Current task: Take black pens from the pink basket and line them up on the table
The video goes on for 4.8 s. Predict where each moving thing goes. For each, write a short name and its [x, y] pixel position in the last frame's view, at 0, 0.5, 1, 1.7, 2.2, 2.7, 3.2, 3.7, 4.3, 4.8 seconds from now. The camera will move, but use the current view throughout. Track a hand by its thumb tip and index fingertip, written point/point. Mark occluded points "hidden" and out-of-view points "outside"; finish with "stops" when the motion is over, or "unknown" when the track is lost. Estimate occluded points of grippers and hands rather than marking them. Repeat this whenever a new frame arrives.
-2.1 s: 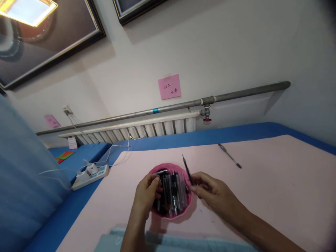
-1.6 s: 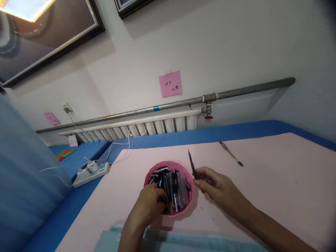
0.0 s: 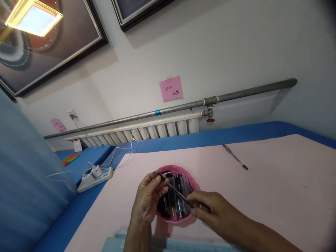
black gel pen: [182, 197] [180, 194] [185, 194] [204, 174] [203, 175] [203, 175] stops
left hand: [163, 176]/[159, 172] [168, 178]/[165, 175] [179, 182]/[175, 182] [145, 182]/[146, 179] [148, 185]/[151, 185] [160, 194]/[166, 191] [175, 193]/[178, 189] [175, 194]/[180, 191] [178, 195]/[180, 193] [178, 196]/[181, 195]
right hand: [193, 209]/[189, 212] [192, 207]/[188, 213] [192, 204]/[188, 208] [205, 184]/[207, 186] [205, 185]/[208, 187] [206, 186]/[208, 188] stops

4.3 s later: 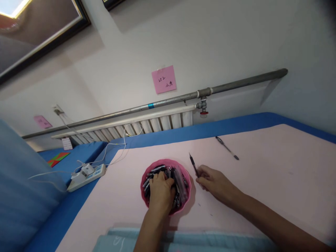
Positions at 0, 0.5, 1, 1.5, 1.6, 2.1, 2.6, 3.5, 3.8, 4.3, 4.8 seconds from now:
black gel pen: [194, 167] [194, 167] [201, 164] [206, 162] [206, 161] [204, 163] [207, 166] [209, 168] [206, 167] [204, 169] [202, 168]
left hand: [172, 188]/[175, 186] [172, 189]/[175, 188] [176, 182]/[173, 179] [167, 176]/[168, 172] [168, 175]/[172, 169] [176, 173]/[177, 172] [183, 177]/[179, 176] [185, 181]/[182, 180] [186, 181]/[182, 180] [185, 176]/[191, 189] [186, 177]/[188, 189]
right hand: [199, 179]/[202, 179] [199, 179]/[201, 180] [195, 172]/[196, 173] [197, 169]/[197, 170] [197, 167]/[199, 169] [196, 168]/[198, 171] [196, 171]/[196, 171] [197, 172]/[196, 171] [194, 172]/[195, 173] [193, 171]/[196, 175] [193, 172]/[195, 176]

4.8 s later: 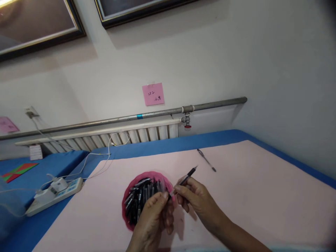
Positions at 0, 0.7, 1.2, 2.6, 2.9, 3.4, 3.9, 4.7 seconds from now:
black gel pen: [184, 180] [188, 180] [186, 186] [184, 187] [184, 185] [168, 193] [167, 193] [165, 199]
small black pen end plug: [170, 196] [188, 198] [190, 202] [189, 203] [189, 202] hidden hidden hidden
left hand: [169, 190]/[171, 202] [136, 182]/[137, 183] [121, 188]/[124, 185] [137, 195]/[140, 190] [138, 189]/[140, 186] [150, 191]/[151, 186] [150, 193]/[152, 187] [150, 190]/[149, 188]
right hand: [176, 184]/[178, 189] [184, 180]/[187, 186] [181, 184]/[187, 190] [181, 186]/[188, 191] [179, 185]/[184, 191] [175, 198]/[170, 196] [177, 198]/[170, 195] [172, 205]/[164, 198]

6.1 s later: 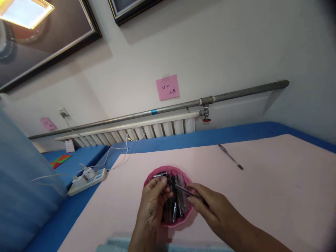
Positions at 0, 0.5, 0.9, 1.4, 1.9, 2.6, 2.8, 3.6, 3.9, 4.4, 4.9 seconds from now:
black gel pen: [186, 191] [185, 191] [184, 193] [198, 176] [197, 180] [178, 195] [177, 194] [177, 194] [182, 180] [239, 155] [235, 155]
clear and black pen cap: hidden hidden hidden hidden hidden [155, 177] [155, 177] [162, 182] [172, 170] [232, 145] [228, 148]
left hand: [168, 177]/[167, 179] [168, 178]/[167, 181] [171, 178]/[169, 184] [151, 183]/[151, 185] [157, 200]/[159, 202] [155, 175]/[152, 178] [156, 175]/[153, 178] [164, 179]/[161, 182] [169, 179]/[168, 179] [175, 185]/[172, 183] [176, 189]/[174, 186]
right hand: [191, 197]/[188, 198] [191, 196]/[190, 202] [190, 199]/[189, 204] [197, 181]/[198, 183] [197, 183]/[198, 185] [187, 204]/[184, 209] [187, 205]/[185, 210] [187, 204]/[184, 209] [197, 190]/[190, 190] [240, 162]/[240, 162] [236, 163]/[238, 161]

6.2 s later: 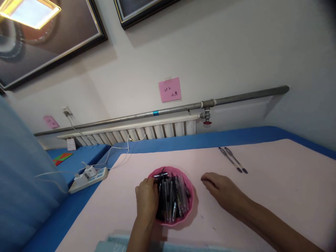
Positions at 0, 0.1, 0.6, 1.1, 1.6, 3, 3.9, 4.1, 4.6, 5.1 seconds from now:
clear pen barrel: hidden hidden [182, 192] [176, 191] [176, 192] [191, 174] [190, 175] [192, 174] [204, 174] [205, 175]
thin black ink refill: [160, 175] [159, 173] [161, 172] [147, 174] [150, 173] hidden hidden hidden hidden hidden
left hand: [154, 183]/[157, 181] [156, 183]/[159, 178] [168, 183]/[167, 181] [157, 175]/[153, 176] [159, 174]/[155, 178] [163, 193]/[167, 191] [166, 193]/[170, 188] [172, 186]/[173, 184] [183, 187]/[180, 185] [186, 189]/[185, 189]
right hand: [204, 180]/[201, 184] [198, 183]/[193, 184] [182, 198]/[182, 199] [187, 199]/[179, 195] [187, 200]/[179, 196] [193, 185]/[190, 178] [192, 188]/[190, 181] [192, 190]/[189, 179] [197, 181]/[198, 179] [196, 183]/[198, 180]

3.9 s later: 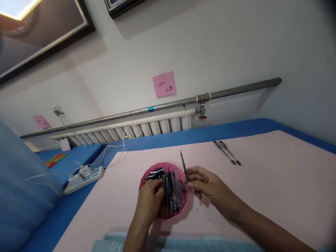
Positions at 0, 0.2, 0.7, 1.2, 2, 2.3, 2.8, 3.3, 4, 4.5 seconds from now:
clear pen barrel: [185, 170] [187, 169] [199, 169] [200, 169] [198, 171] [198, 171] [198, 171] [196, 172] [201, 168] [200, 168]
small black pen end plug: hidden hidden [180, 184] [182, 186] [182, 186] [182, 186] [183, 184] [181, 187] [202, 184] [202, 185]
left hand: [162, 188]/[166, 183] [168, 182]/[169, 179] [179, 183]/[176, 180] [182, 184]/[181, 184] [183, 183]/[180, 188] [183, 182]/[185, 192] [185, 183]/[183, 190] [183, 180]/[188, 193] [152, 177]/[154, 181] [143, 188]/[144, 190]
right hand: [187, 183]/[186, 176] [187, 185]/[184, 175] [191, 176]/[193, 174] [191, 177]/[193, 175] [189, 176]/[193, 176] [189, 177]/[193, 177] [189, 175]/[192, 176] [189, 176]/[192, 177] [195, 168]/[200, 175] [196, 168]/[198, 172]

